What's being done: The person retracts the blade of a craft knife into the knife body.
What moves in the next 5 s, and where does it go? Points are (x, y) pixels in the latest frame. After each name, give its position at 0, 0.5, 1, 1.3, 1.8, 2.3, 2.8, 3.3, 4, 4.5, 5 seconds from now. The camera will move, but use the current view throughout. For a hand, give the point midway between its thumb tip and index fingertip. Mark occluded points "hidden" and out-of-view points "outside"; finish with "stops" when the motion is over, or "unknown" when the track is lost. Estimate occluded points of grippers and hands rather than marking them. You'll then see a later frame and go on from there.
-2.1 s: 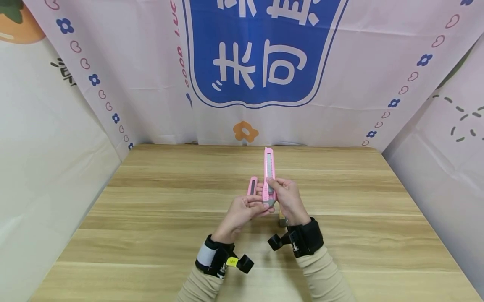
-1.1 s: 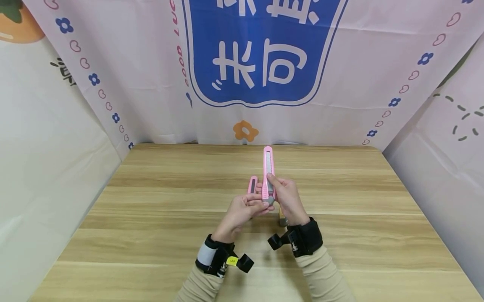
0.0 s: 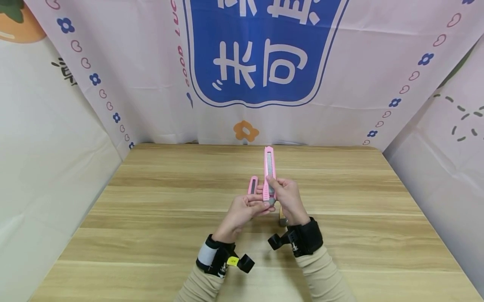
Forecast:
pink craft knife: (269, 176) (269, 177) (269, 177) (269, 176) (268, 175) (267, 174) (268, 174) (270, 175) (298, 183) (313, 196) (317, 200)
right hand: (259, 179) (258, 179) (258, 179) (258, 180) (257, 179) (258, 178) (259, 180) (261, 183) (291, 192) (306, 205) (308, 209)

